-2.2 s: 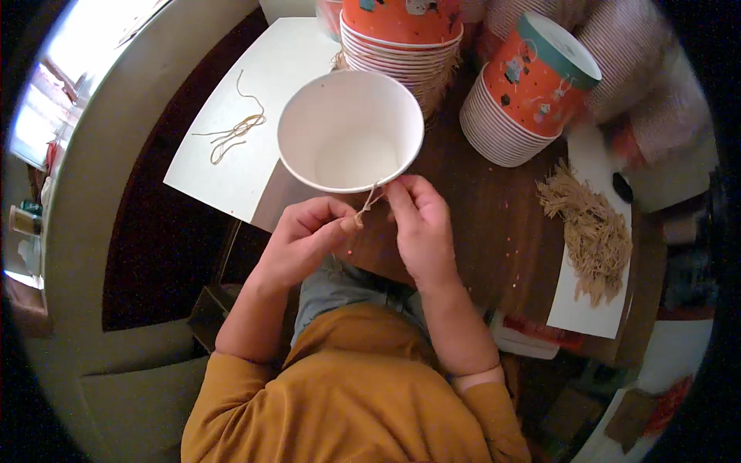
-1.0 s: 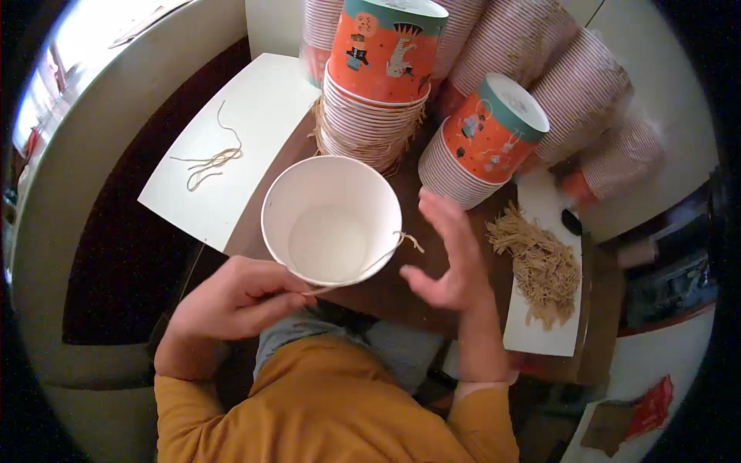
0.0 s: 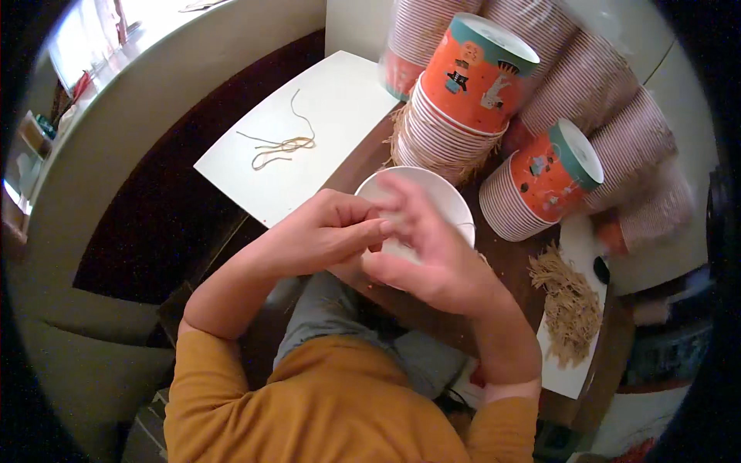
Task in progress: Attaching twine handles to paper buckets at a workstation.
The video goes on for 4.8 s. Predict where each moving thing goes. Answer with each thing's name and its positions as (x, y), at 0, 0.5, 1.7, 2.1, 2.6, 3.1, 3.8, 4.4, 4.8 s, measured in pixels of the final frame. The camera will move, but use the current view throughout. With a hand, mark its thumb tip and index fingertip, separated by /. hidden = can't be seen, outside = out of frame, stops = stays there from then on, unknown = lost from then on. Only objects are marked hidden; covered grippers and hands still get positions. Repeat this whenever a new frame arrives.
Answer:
orange Halloween paper bucket: (426, 208) (390, 242) (436, 259) (449, 263) (449, 262) (451, 262) (452, 262) (454, 262) (460, 257)
piece of twine: (461, 225) hidden (447, 242) (497, 245) (489, 248) (489, 248) (488, 248) (494, 245) (441, 266)
left hand: (388, 223)/(383, 249) (371, 211)/(366, 243) (375, 258)/(379, 238) (379, 279)/(387, 264) (380, 275)/(387, 259) (381, 276)/(388, 261) (382, 273)/(391, 259) (385, 273)/(388, 256) (383, 275)/(382, 270)
right hand: (385, 247)/(391, 186) (373, 237)/(371, 219) (423, 246)/(425, 250) (430, 268)/(427, 263) (422, 266)/(417, 264) (421, 264)/(418, 263) (416, 266)/(413, 265) (416, 268)/(412, 264) (433, 272)/(431, 264)

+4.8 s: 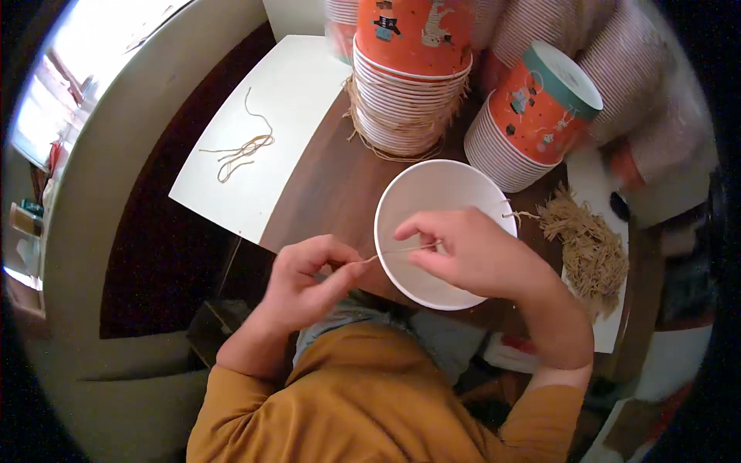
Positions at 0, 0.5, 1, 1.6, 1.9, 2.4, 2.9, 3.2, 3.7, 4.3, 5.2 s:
orange Halloween paper bucket: (445, 231) (455, 252) (451, 243) (464, 249) (454, 234) (413, 179) (378, 165) (366, 166) (364, 164) (371, 165) (376, 163)
piece of twine: (424, 245) (428, 241) (432, 236) (427, 281) (434, 270) (391, 213) (367, 192) (359, 193) (358, 195) (370, 195) (369, 190)
left hand: (357, 268)/(355, 263) (382, 261)/(398, 261) (380, 264)/(397, 268) (395, 293)/(399, 280) (386, 281)/(390, 269) (380, 247)/(378, 238) (372, 240)/(368, 234) (363, 240)/(358, 234) (361, 247)/(357, 237) (363, 251)/(359, 244) (354, 249)/(352, 243)
right hand: (415, 254)/(412, 245) (390, 278)/(401, 261) (443, 276)/(441, 261) (422, 323)/(424, 310) (422, 308)/(426, 297) (408, 265)/(415, 254) (386, 241)/(383, 228) (380, 236)/(368, 230) (381, 232)/(368, 226) (378, 236)/(371, 236) (380, 237)/(378, 235)

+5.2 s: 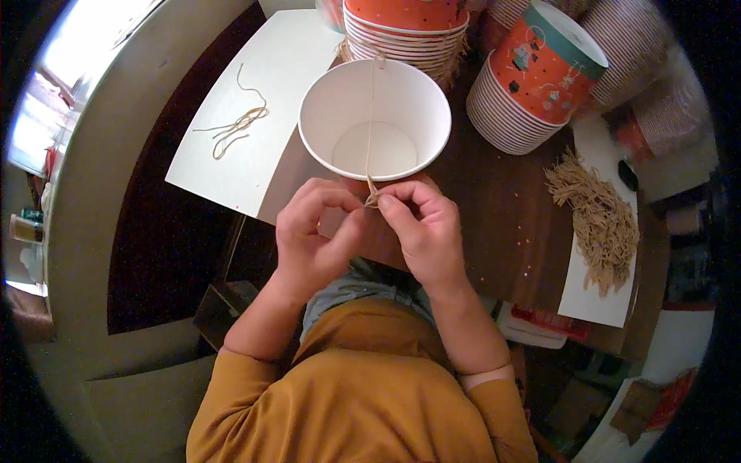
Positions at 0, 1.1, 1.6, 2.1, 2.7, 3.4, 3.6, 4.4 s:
piece of twine: (369, 150) (369, 148) (356, 148) (359, 145) (351, 144) (359, 143) (363, 141) (342, 138)
left hand: (356, 214)/(353, 207) (360, 195)/(358, 190) (348, 191)/(350, 185) (361, 206)/(356, 184) (342, 185)/(344, 185) (360, 209)/(355, 211) (361, 210)/(354, 210) (319, 177)/(323, 180)
right hand: (383, 199)/(381, 198) (385, 192)/(369, 193) (384, 187)/(371, 183) (383, 185)/(369, 184) (392, 181)/(385, 184) (375, 216)/(374, 198) (377, 220)/(379, 208) (380, 212)/(385, 195)

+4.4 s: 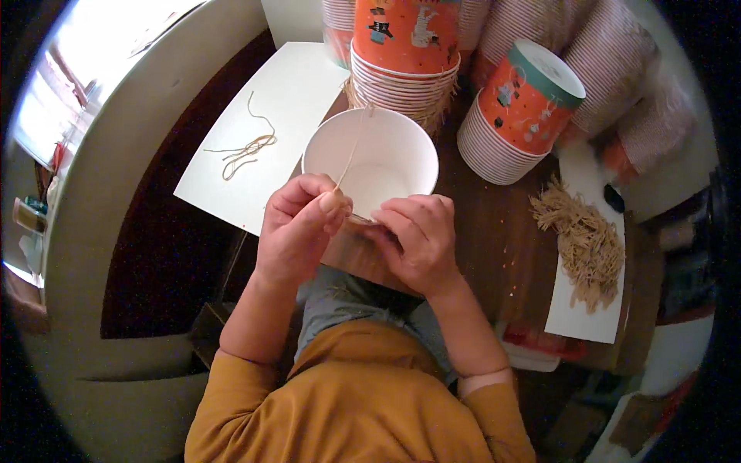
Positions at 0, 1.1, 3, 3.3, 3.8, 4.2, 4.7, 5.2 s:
orange Halloween paper bucket: (370, 163) (358, 163) outside outside (415, 1) (409, 15) stops
orange Halloween paper bucket: (530, 98) (530, 98) (530, 98) (530, 98) (530, 98) (530, 98) (523, 93) (543, 66)
piece of twine: (346, 168) (349, 116) hidden hidden hidden hidden hidden hidden
left hand: (326, 199)/(329, 202) (380, 227)/(371, 220) (259, 12)/outside outside (396, 22)/outside (371, 113)/(346, 76) (488, 163)/(466, 106) (516, 146)/(483, 96)
right hand: (376, 234)/(381, 218) (384, 215)/(393, 211) outside outside (445, 26)/(456, 8) (494, 79)/(514, 51) (543, 89)/(551, 81) (566, 54)/(576, 49)

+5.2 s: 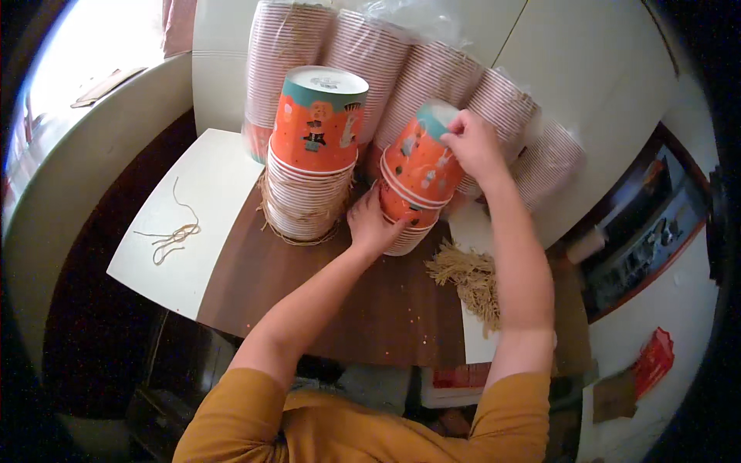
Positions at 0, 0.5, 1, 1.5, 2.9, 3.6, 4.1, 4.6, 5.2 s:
orange Halloween paper bucket: (424, 154) (454, 132) (542, 184) (378, 276) (367, 276) stops
orange trick-or-treat paper bucket: (408, 201) (417, 180) (426, 169) (415, 183) stops
piece of twine: hidden hidden hidden hidden (515, 242) (502, 197) (461, 258) (429, 298) (419, 304)
left hand: (407, 221)/(376, 182) (402, 175)/(408, 181) (400, 230)/(382, 205) (323, 310)/(332, 304) (304, 284)/(316, 277) (466, 241)/(472, 206) (395, 297)/(398, 310) (366, 294)/(368, 289) (363, 369)/(371, 358)
right hand: (445, 137)/(454, 130) (482, 116)/(490, 110) (572, 246)/(578, 244) (484, 288)/(485, 287) (530, 232)/(531, 238) (537, 171)/(535, 185) (513, 219)/(515, 227) (436, 274)/(435, 270) (414, 333)/(416, 326)

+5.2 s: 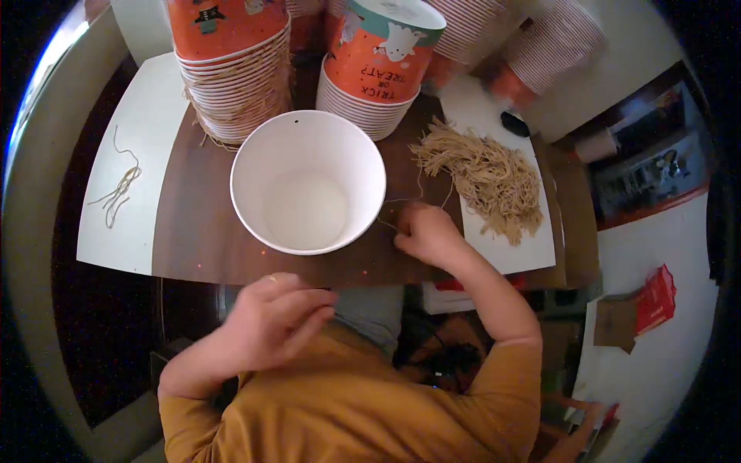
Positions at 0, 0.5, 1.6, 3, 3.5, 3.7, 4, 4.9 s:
orange Halloween paper bucket: (308, 182) (308, 182) (308, 182) (323, 208) (324, 206) (324, 206) (314, 191) (322, 157)
piece of twine: (405, 201) (406, 215) (373, 240) (336, 258) (334, 260) (333, 265) (326, 257) (301, 229)
left hand: (324, 311)/(329, 298) (364, 293)/(375, 268) (315, 282)/(307, 244) (284, 303)/(295, 281) (284, 303)/(296, 281) (286, 303)/(297, 280) (285, 284)/(296, 255) (281, 257)/(282, 263)
right hand: (402, 240)/(404, 231) (387, 273)/(378, 270) (386, 241)/(393, 234) (328, 273)/(329, 269) (328, 270)/(328, 267) (325, 273)/(325, 269) (333, 285)/(329, 272) (350, 221)/(345, 184)

